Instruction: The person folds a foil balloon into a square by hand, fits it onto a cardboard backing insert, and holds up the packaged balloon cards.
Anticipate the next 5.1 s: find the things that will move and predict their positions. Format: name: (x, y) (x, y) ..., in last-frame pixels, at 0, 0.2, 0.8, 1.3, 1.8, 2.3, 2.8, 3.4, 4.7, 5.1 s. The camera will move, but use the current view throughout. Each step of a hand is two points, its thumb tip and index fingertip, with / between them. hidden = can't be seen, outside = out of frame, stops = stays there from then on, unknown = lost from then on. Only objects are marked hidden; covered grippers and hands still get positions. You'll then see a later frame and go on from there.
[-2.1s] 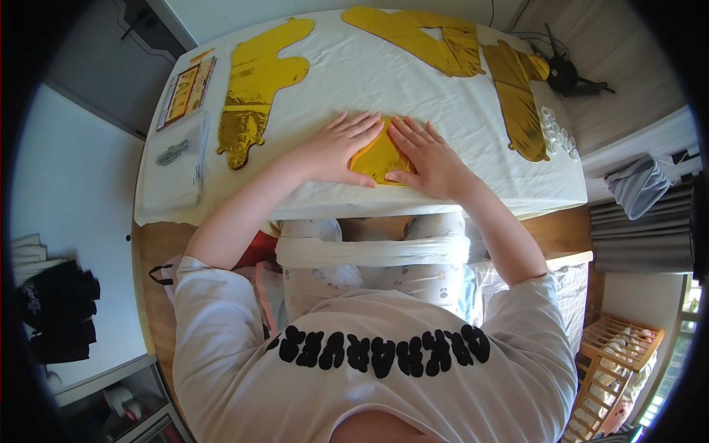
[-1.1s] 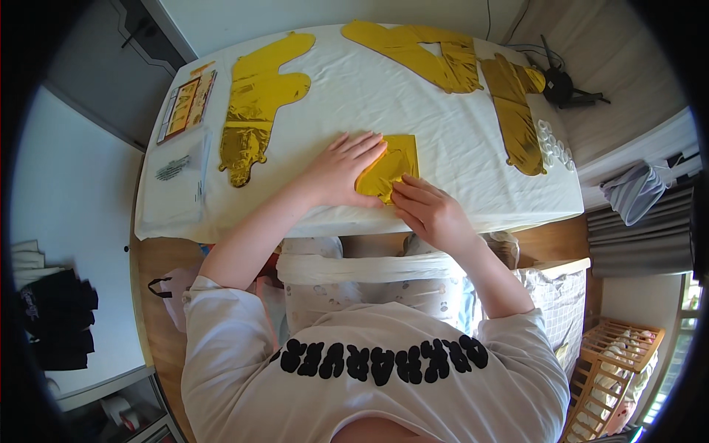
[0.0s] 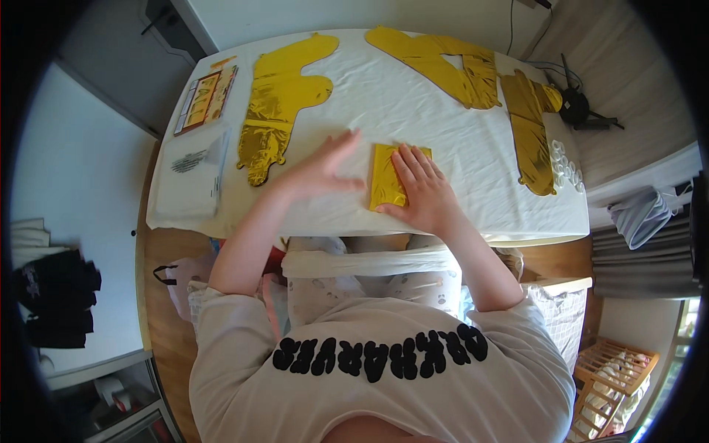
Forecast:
folded gold foil balloon: (400, 178) (400, 178) (400, 178) (400, 178) (400, 178) (400, 178) (389, 201) (385, 192) (399, 180) (402, 184)
cardboard backing card: (205, 101) (205, 101) (205, 99) (210, 94) (186, 59) (327, 177) (324, 185) (324, 184) (395, 182) (399, 182)
left hand: (361, 184)/(356, 131) (282, 101)/(275, 86) (231, 99)/(222, 103) (215, 93)/(210, 97) (156, 78)/(158, 76) (284, 195)/(270, 173) (361, 214)/(342, 184) (376, 186)/(361, 160) (375, 204)/(372, 169) (381, 202)/(381, 154)
right hand: (381, 206)/(401, 152) (382, 204)/(402, 150) (385, 206)/(404, 154) (379, 203)/(402, 148) (384, 202)/(404, 151) (385, 211)/(403, 155) (379, 238)/(381, 175) (375, 224)/(380, 161) (380, 215)/(389, 157) (383, 217)/(394, 158)

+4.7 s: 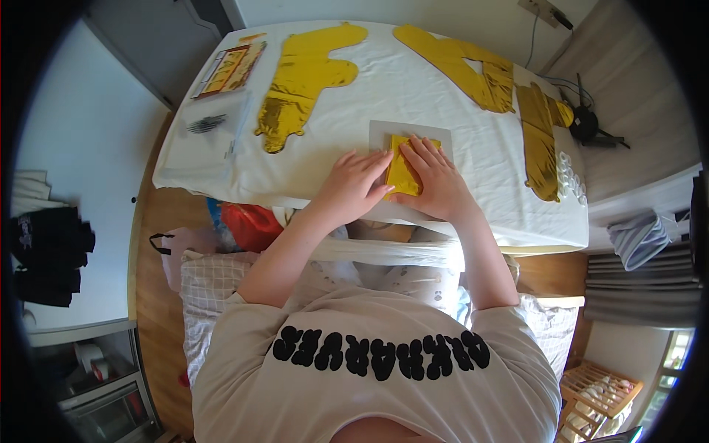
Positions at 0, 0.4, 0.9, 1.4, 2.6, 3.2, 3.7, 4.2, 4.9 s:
folded gold foil balloon: (412, 166) (413, 171) (412, 171) (414, 170) (419, 178) stops
left hand: (387, 186)/(388, 151) (392, 186)/(397, 140) stops
right hand: (390, 197)/(404, 144) (392, 200)/(409, 145) (392, 204)/(409, 144) (429, 183)/(424, 159) (402, 241)/(415, 210) (400, 238)/(418, 208) (418, 234)/(423, 213) (447, 213)/(447, 205) (412, 178)/(418, 145)

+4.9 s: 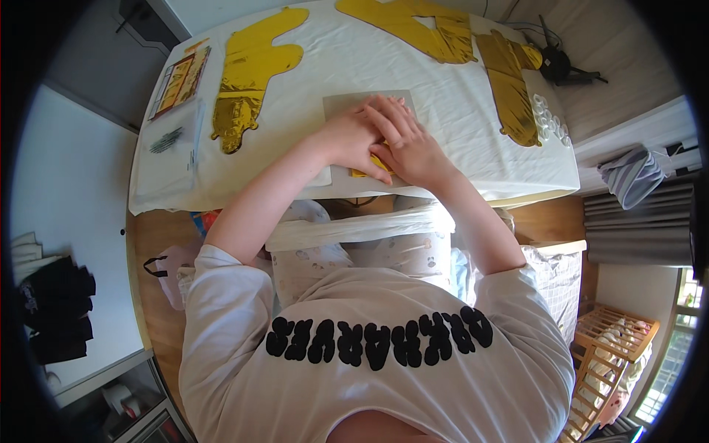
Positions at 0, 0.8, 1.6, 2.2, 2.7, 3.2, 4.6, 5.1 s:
small white ribbon coil: hidden hidden hidden hidden (541, 139) (555, 147) hidden hidden
left hand: (384, 186)/(400, 122) (363, 183)/(353, 112) (359, 180)/(348, 107) (391, 155)/(378, 93) (395, 171)/(387, 100) (405, 173)/(396, 100) (401, 178)/(391, 107) (380, 167)/(370, 108)
right hand: (376, 146)/(375, 111) (368, 159)/(371, 114) unknown

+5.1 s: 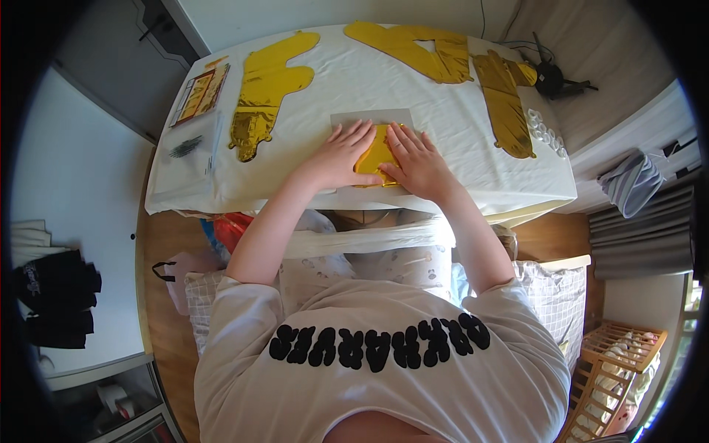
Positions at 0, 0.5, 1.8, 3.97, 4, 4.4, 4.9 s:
left hand: (380, 180)/(371, 125) (380, 188)/(373, 127) (398, 159)/(407, 127) (400, 157)/(409, 129) (399, 156)/(409, 129) (392, 163)/(410, 133) unknown
right hand: (384, 166)/(392, 128) (367, 164)/(371, 120) (412, 168)/(416, 155) (397, 176)/(406, 168) (398, 176)/(407, 166) (397, 177)/(405, 161) (399, 177)/(407, 153)

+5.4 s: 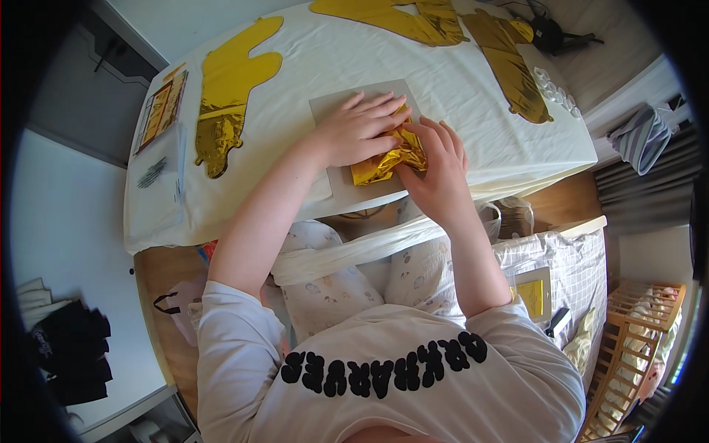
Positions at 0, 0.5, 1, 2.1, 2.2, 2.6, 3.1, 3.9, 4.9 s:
left hand: (396, 141)/(410, 110) (402, 164)/(411, 110) unknown
right hand: (408, 166)/(412, 124) (409, 169)/(416, 128) (417, 173)/(418, 141) (414, 154)/(407, 138) (387, 135)/(379, 111) (356, 139)/(361, 87) (355, 140)/(361, 96) (355, 166)/(353, 105) unknown

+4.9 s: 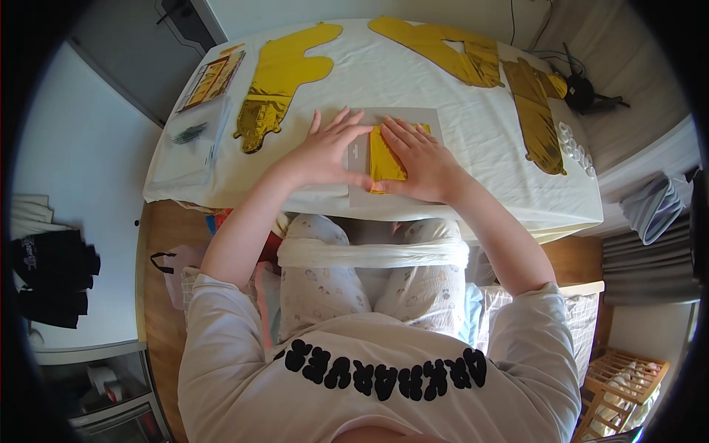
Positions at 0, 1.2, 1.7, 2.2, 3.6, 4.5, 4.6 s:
folded gold foil balloon: (400, 158) (403, 156) (405, 153) (387, 153) stops
clear plastic packaging bag: hidden hidden (185, 151) (185, 151) (297, 159) (305, 162) (308, 160)
left hand: (369, 186)/(369, 123) (367, 194)/(367, 125) (369, 192)/(370, 122) (237, 125)/(230, 108) (321, 156)/(283, 138) (354, 182)/(335, 129) (360, 176)/(338, 126)

